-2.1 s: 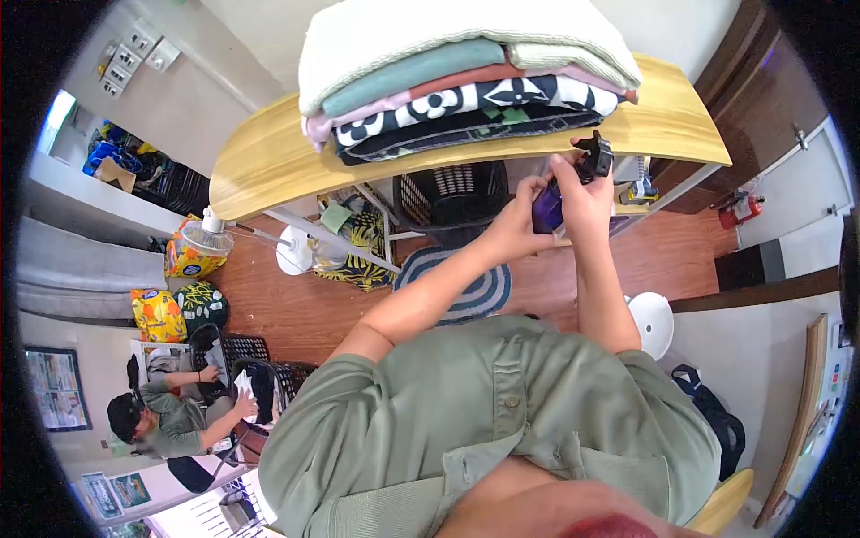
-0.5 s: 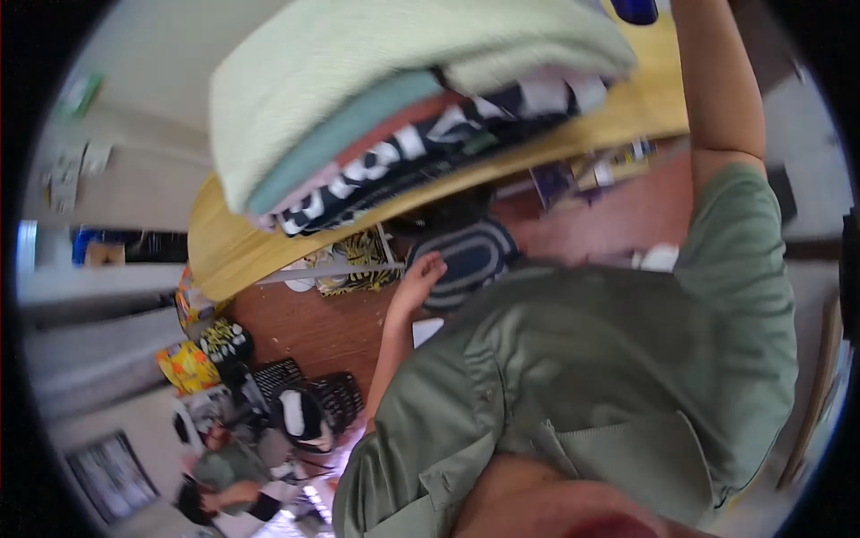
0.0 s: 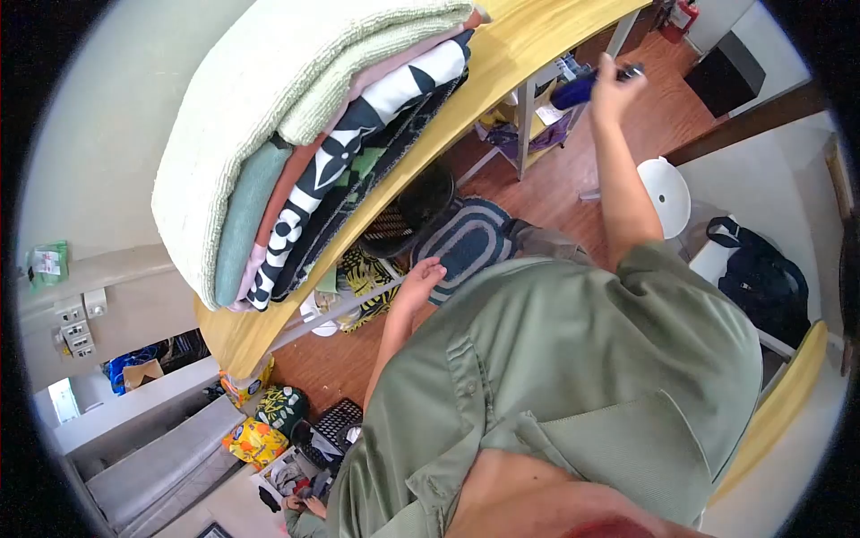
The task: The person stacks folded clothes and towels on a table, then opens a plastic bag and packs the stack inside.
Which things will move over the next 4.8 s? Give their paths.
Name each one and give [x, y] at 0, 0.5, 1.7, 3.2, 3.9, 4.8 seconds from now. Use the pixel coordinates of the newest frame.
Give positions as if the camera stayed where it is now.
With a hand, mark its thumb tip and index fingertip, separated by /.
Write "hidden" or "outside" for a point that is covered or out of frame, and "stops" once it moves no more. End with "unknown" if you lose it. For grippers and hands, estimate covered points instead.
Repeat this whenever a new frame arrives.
roll of plastic bags: hidden hidden [495, 484] [495, 507] [498, 498] [502, 493]
clear plastic bag: hidden hidden hidden [448, 387] [459, 431] [450, 422]
left hand: [443, 269]/[438, 259] [437, 273]/[430, 264] [508, 467]/[513, 475] [515, 472]/[486, 457] [534, 477]/[485, 455] [519, 464]/[501, 449]
right hand: [605, 55]/[625, 64] [514, 45]/[528, 41] [462, 276]/[464, 271] [363, 330]/[357, 321] [412, 437]/[427, 440] [356, 417]/[359, 404]

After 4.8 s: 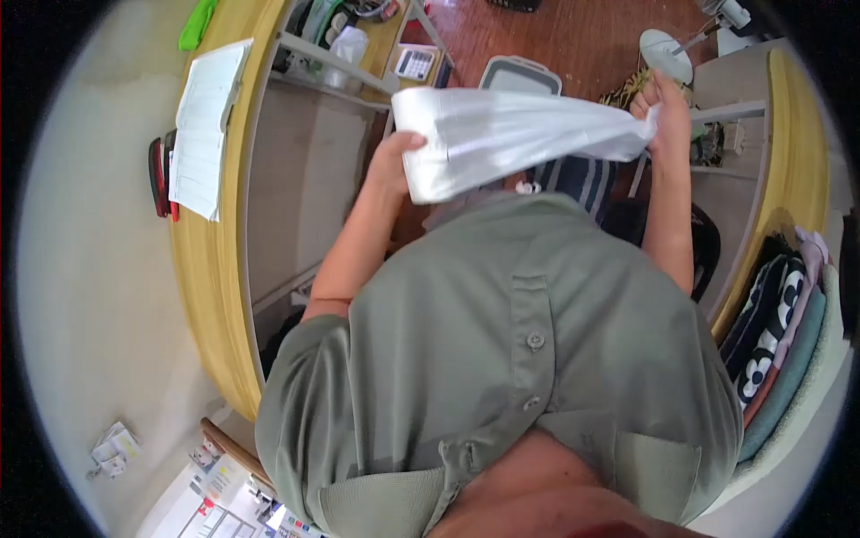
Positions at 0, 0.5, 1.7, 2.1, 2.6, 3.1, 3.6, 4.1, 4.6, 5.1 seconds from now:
roll of plastic bags: [422, 145] [417, 156] [376, 26] [374, 40] [373, 48] stops
clear plastic bag: [544, 134] [539, 148] [600, 227] [593, 229] [580, 123] [604, 169] [547, 318] [494, 415] [486, 428] [474, 435]
left hand: [416, 145]/[444, 121] [411, 157]/[436, 126] [378, 26]/[373, 18] [367, 43]/[362, 41] [556, 138]/[561, 131] [559, 75]/[567, 66] [608, 240]/[593, 247] [545, 431]/[531, 427] [507, 451]/[495, 443] [487, 455]/[475, 446]
right hand: [655, 71]/[660, 95] [645, 84]/[641, 92] [615, 198]/[623, 209] [609, 206]/[614, 214] [615, 119]/[619, 118] [656, 236]/[657, 222] [526, 387]/[527, 383] [309, 527]/[306, 524] [277, 496]/[259, 492] [276, 489]/[257, 492]

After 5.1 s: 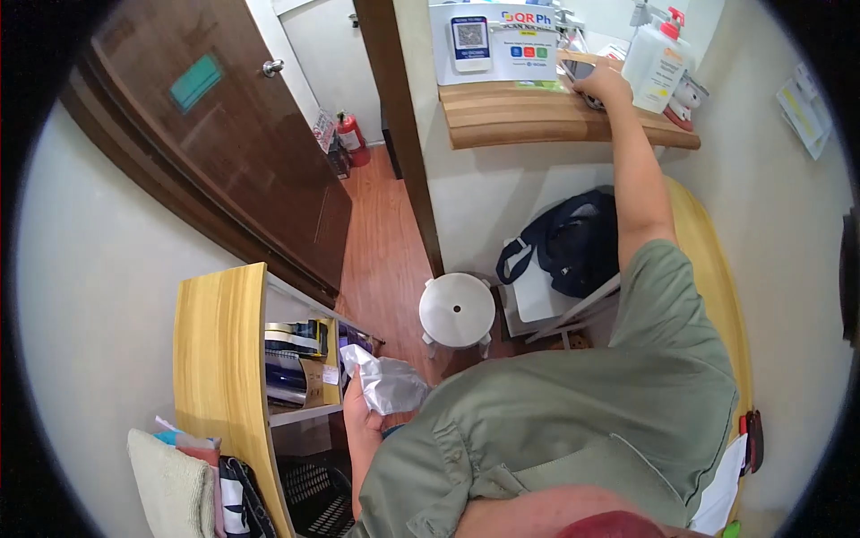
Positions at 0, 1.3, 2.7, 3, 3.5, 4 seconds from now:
clear plastic bag: [386, 382] [400, 383] outside outside [403, 513] [396, 537]
left hand: [355, 366]/[375, 361] [376, 378]/[381, 370] outside outside outside outside
right hand: [579, 88]/[600, 65] [585, 97]/[614, 84] [337, 531]/[336, 531] outside [358, 468]/[357, 472] outside

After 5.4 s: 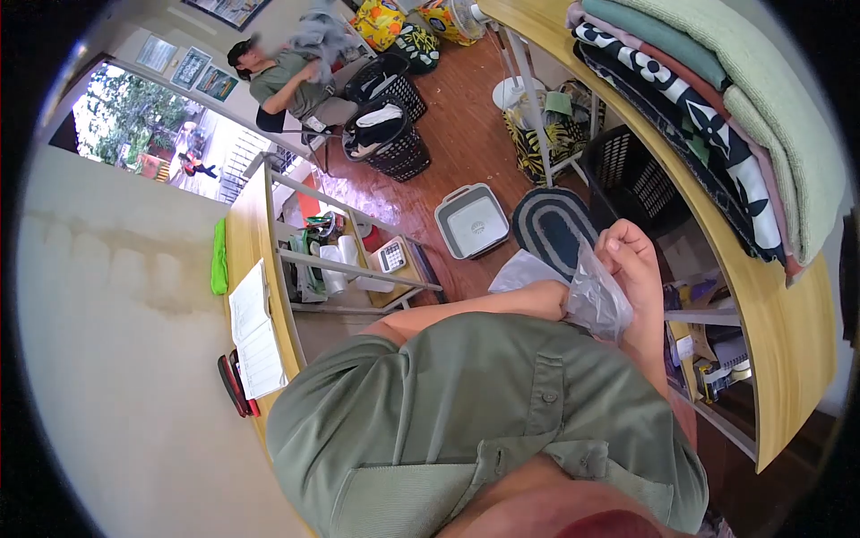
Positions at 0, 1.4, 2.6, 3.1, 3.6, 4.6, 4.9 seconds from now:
clear plastic bag: [591, 293] [576, 279] [608, 335] [587, 288] [569, 257] [593, 265] [605, 275]
left hand: [563, 315]/[564, 311] [559, 272]/[567, 261] [615, 173]/[617, 178] [630, 218]/[621, 218] [600, 194]/[604, 198] [626, 223]/[639, 214] [614, 185]/[614, 186]
right hand: [610, 241]/[613, 247] [569, 268]/[583, 209] [697, 485]/[699, 487] [629, 233]/[656, 229] [601, 208]/[608, 210] [643, 249]/[653, 247] [624, 324]/[629, 329]

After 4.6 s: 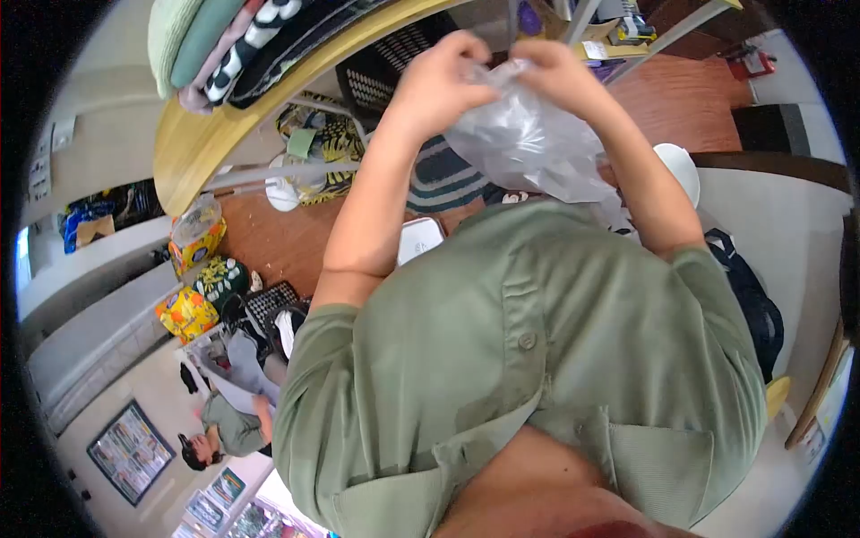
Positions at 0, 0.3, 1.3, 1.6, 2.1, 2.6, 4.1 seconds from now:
clear plastic bag: [527, 139] [528, 125] [584, 161] [518, 171] [499, 181] [491, 188] [528, 176]
left hand: [481, 83]/[472, 64] [413, 92]/[414, 92] [474, 205]/[473, 198] [388, 170]/[397, 161] [385, 231]/[392, 218] [386, 245]/[392, 228] [423, 246]/[411, 238]
right hand: [517, 70]/[515, 57] [598, 116]/[603, 112] [678, 128]/[666, 122] [640, 168]/[629, 152] [601, 123]/[601, 100] [604, 121]/[594, 105] [628, 112]/[612, 105]

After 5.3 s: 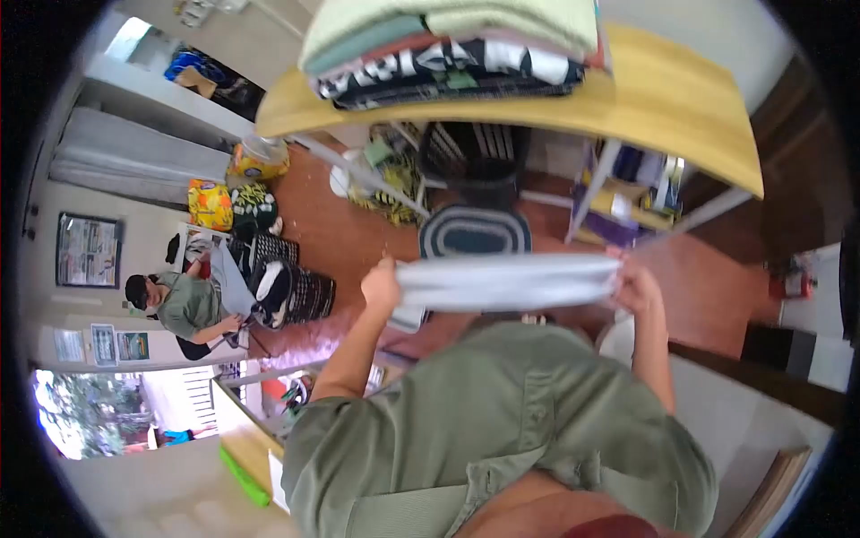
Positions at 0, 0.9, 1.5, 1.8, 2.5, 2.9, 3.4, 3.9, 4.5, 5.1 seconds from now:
clear plastic bag: [505, 282] [386, 96] [454, 100] [606, 160] [490, 159] [450, 161] [462, 152] [479, 121] [490, 112] [494, 92]
stack of folded clothes and towels: [450, 51] [415, 27] [471, 16] [576, 49] [528, 75] [528, 75] [528, 75] [553, 34] [510, 32] [449, 44]
left hand: [390, 276]/[389, 267] [310, 64]/[320, 58] [398, 75]/[403, 71] [513, 83]/[512, 70] [386, 101]/[395, 93] [392, 67]/[405, 54] [437, 83]/[439, 91] [515, 46]/[520, 47] [469, 20]/[478, 16] [432, 27]/[444, 17]
right hand: [617, 270]/[610, 248] [499, 99]/[501, 84] [546, 83]/[546, 78] [707, 107]/[704, 103] [681, 259]/[688, 254] [569, 225]/[569, 218] [577, 217]/[571, 212] [652, 139]/[645, 138] [621, 178]/[649, 170] [638, 191]/[639, 169]

